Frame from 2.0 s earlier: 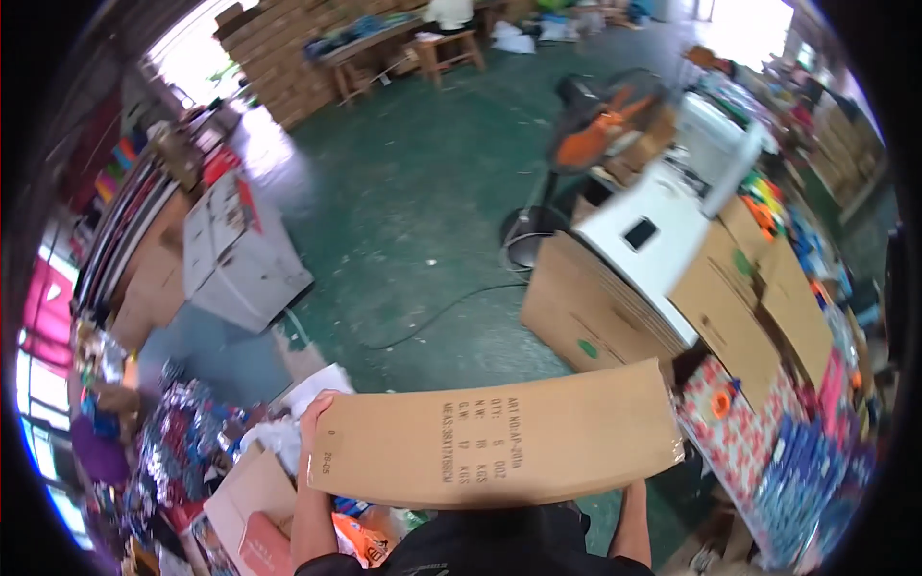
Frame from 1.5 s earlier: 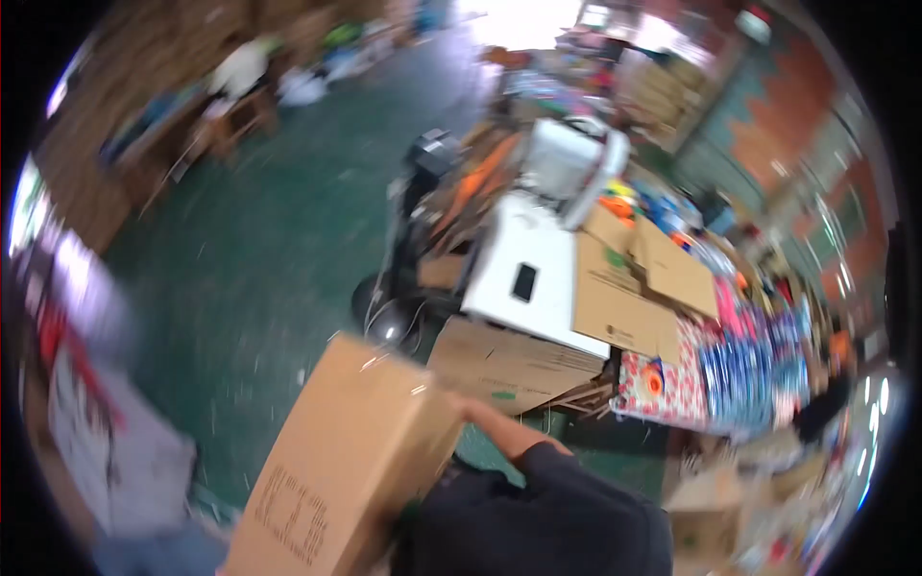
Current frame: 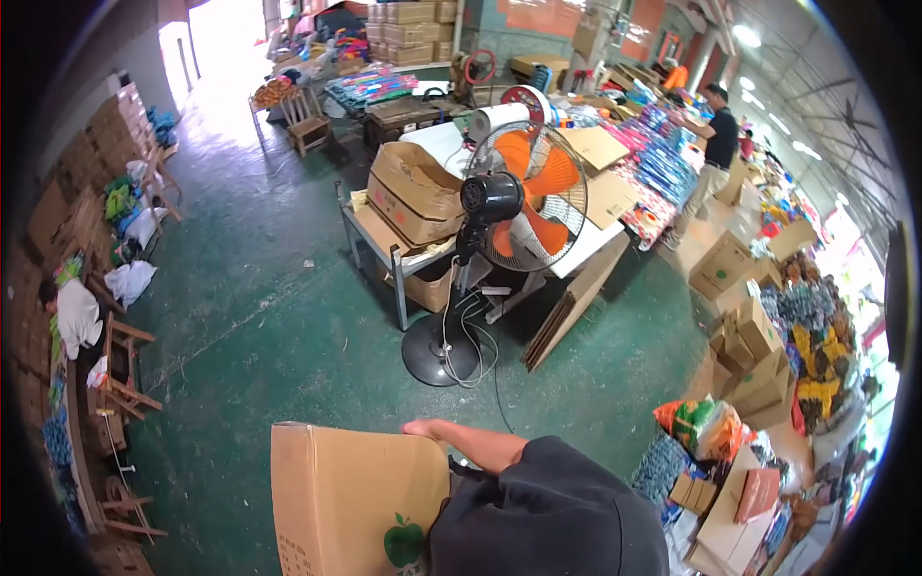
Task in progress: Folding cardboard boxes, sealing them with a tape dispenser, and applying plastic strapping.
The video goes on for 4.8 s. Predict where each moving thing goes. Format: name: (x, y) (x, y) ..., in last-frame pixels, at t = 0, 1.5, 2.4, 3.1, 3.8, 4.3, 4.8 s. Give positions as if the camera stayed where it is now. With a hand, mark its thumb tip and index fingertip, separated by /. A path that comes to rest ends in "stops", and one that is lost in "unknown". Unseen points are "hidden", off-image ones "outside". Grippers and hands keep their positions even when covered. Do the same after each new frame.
cardboard box with green apple logo: (357, 501) outside outside outside outside outside outside
right hand: (405, 441)/(404, 442) outside outside outside outside outside outside

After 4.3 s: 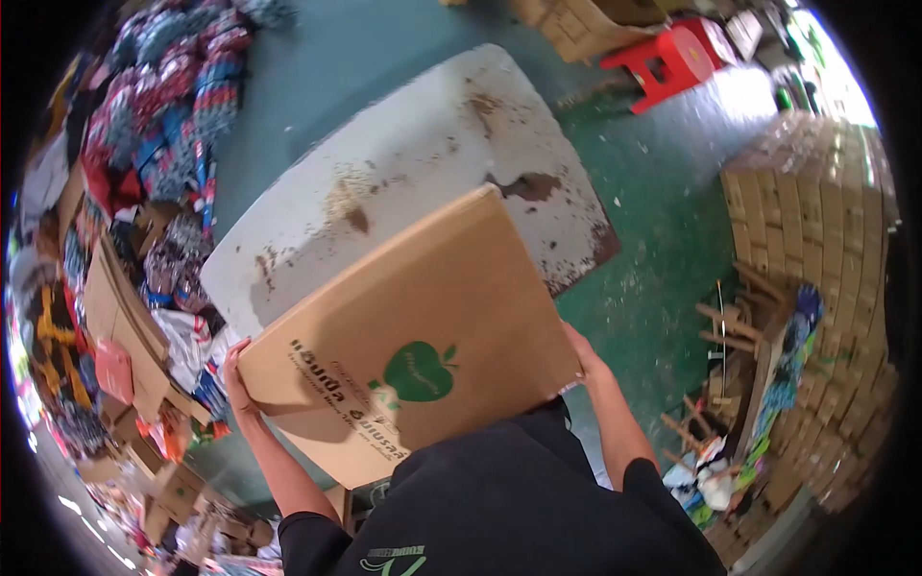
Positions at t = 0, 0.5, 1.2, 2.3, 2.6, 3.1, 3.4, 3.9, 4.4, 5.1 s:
cardboard box with green apple logo: (411, 343) (404, 333) (409, 320) (399, 327) (399, 315) (378, 334) (370, 345) (353, 356) (353, 362) (392, 321)
left hand: (233, 356)/(244, 341) (218, 361)/(233, 345) (231, 350)/(227, 344) (312, 380)/(289, 373) (350, 466)/(347, 459) (376, 411)/(385, 396) (369, 409)/(380, 400) (357, 420)/(366, 407) (363, 425)/(363, 413) (234, 383)/(237, 367)
right hand: (559, 317)/(537, 323) (554, 307)/(533, 317) (553, 210)/(564, 189) (486, 244)/(502, 200) (422, 324)/(417, 279) (424, 317)/(412, 272) (417, 313)/(406, 261) (411, 311)/(409, 251) (408, 329)/(407, 272) (421, 336)/(415, 303)

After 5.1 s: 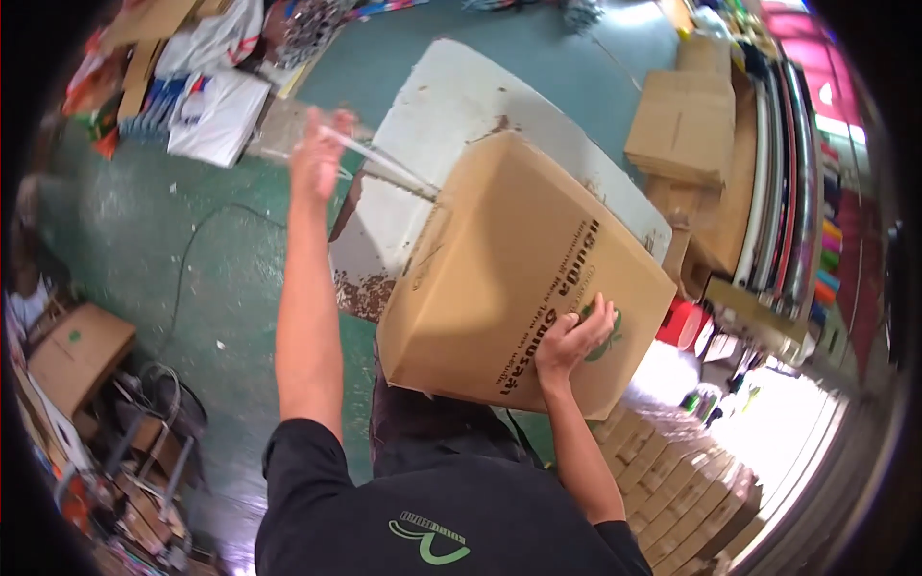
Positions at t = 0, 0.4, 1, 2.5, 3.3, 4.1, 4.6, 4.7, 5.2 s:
cardboard box with green apple logo: (521, 281) (540, 301) (540, 301) (540, 301) (521, 298) (523, 298) (549, 221) stops
white plastic strap: (375, 156) (568, 143) (619, 261) (617, 289) (556, 265) (559, 266) (596, 177) stops
left hand: (321, 119)/(336, 116) (490, 125)/(529, 107) (408, 79)/(440, 54) (606, 246)/(611, 216) (364, 295)/(371, 298) (379, 296)/(390, 301) (434, 204)/(448, 217) (433, 205)/(449, 218) (409, 201)/(391, 211)
right hand: (575, 318)/(603, 301) (571, 236)/(616, 188) (671, 347)/(670, 337) (628, 327)/(633, 309) (665, 279)/(649, 269) (680, 279)/(657, 272) (697, 217)/(679, 213) (696, 214)/(677, 211) (700, 250)/(689, 247)

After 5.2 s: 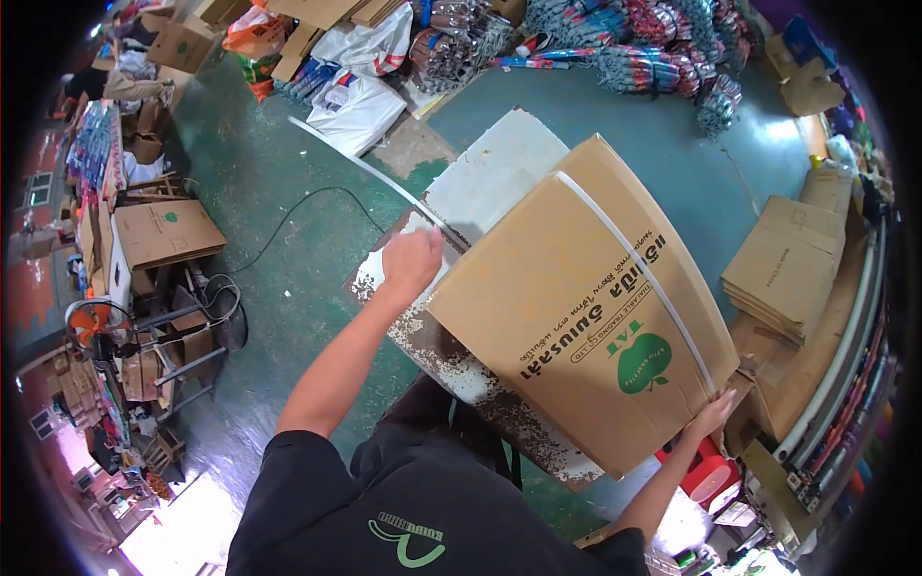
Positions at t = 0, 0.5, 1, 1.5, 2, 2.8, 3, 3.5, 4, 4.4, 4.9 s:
cardboard box with green apple logo: (591, 305) (594, 305) (594, 305) (594, 305) (594, 305) (594, 305) (594, 305) (593, 272) (601, 288) (590, 289) (555, 285)
white plastic strap: (648, 274) (648, 271) (648, 271) (648, 271) (648, 271) (648, 271) (648, 271) (639, 223) (653, 252) (642, 263) (630, 289)
white plastic strap: (372, 170) (413, 189) (600, 370) (619, 371) (561, 334) (546, 339) (546, 339) (573, 284) (571, 311) (552, 318) (493, 262)
left hand: (443, 245)/(432, 248) (384, 151)/(399, 150) (523, 317)/(590, 317) (510, 236)/(562, 189) (545, 281)/(597, 250) (521, 361)/(533, 320) (454, 320)/(435, 288) (464, 262)/(442, 263) (469, 270)/(448, 268) (445, 284)/(426, 282) (509, 104)/(498, 105)
right hand: (732, 391)/(726, 384) (669, 471)/(672, 465) (623, 399)/(625, 387) (677, 475)/(684, 465) (621, 409)/(623, 402) (649, 431)/(663, 420) (699, 406)/(707, 394) (733, 322)/(754, 309) (737, 330)/(746, 319) (719, 327)/(733, 316) (614, 428)/(616, 427)

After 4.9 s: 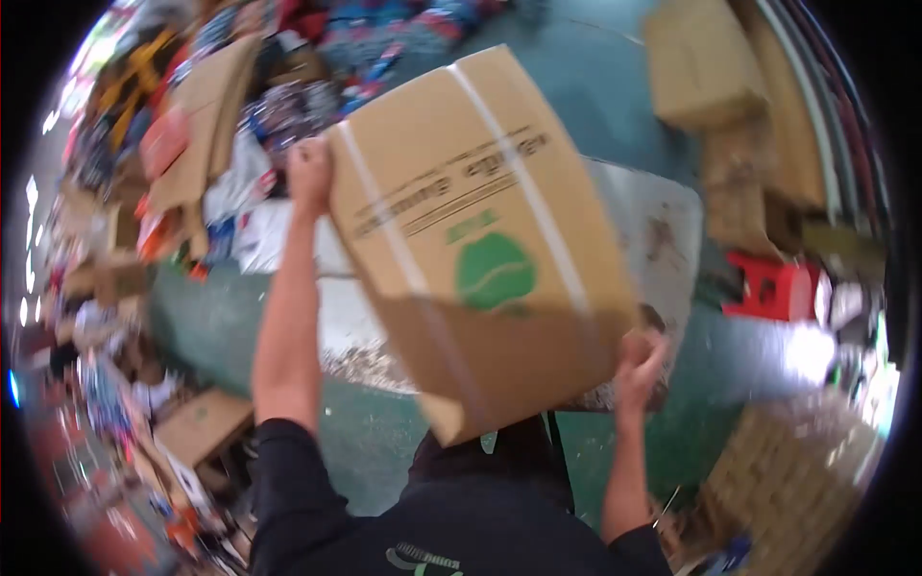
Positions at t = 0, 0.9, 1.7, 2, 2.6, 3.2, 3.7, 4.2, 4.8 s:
cardboard box with green apple logo: (478, 245) (512, 265) (570, 288) (574, 281) (541, 273) stops
white plastic strap: (530, 194) (568, 272) (647, 297) (648, 288) (622, 278) stops
white plastic strap: (408, 266) (418, 249) (526, 283) (542, 279) (484, 273) stops
white plastic strap: hidden hidden (342, 253) (310, 259) (360, 269) (566, 270) (586, 279) (641, 156) (601, 170)
left hand: (313, 144)/(314, 150) (433, 88)/(432, 87) (328, 242)/(334, 241) (292, 250)/(294, 261) (276, 230)/(295, 204) (171, 187)/(179, 162) (51, 155)/(69, 106) (141, 173)/(154, 100) (207, 220)/(247, 158)
right hand: (631, 333)/(639, 330) (620, 408)/(601, 397) (635, 415)/(620, 409) (641, 407)/(632, 407) (434, 307)/(453, 258) (755, 352)/(755, 346) (662, 304)/(659, 297) (622, 289)/(623, 278) (608, 298)/(612, 282)

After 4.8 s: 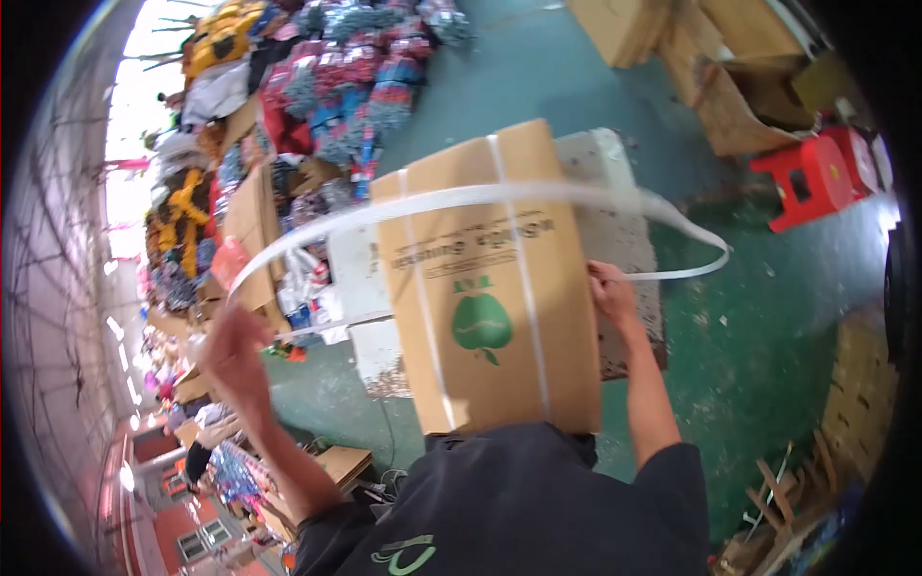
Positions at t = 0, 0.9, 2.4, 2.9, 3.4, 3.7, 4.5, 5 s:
cardboard box with green apple logo: (487, 281) (491, 286) (516, 299) (514, 358) (511, 384) (533, 412) (627, 542) outside
white plastic strap: (523, 271) (537, 268) (533, 279) (515, 335) (526, 360) (560, 404) (646, 555) outside
white plastic strap: (424, 295) (436, 304) (451, 363) (478, 424) (481, 434) (507, 452) (580, 552) outside
white plastic strap: (468, 194) (499, 305) (502, 290) (473, 340) (467, 347) (498, 397) (620, 547) outside
left hand: (246, 320)/(250, 298) (403, 340)/(401, 326) (386, 174)/(387, 172) (394, 197)/(413, 193) (387, 235)/(403, 217) (425, 277)/(447, 264) (647, 504)/(656, 498) outside
right hand: (593, 278)/(593, 262) (633, 276)/(635, 261) (595, 395)/(625, 408) (565, 429)/(558, 406) (550, 452)/(543, 439) (558, 483)/(553, 471) (563, 559)/(570, 553) outside

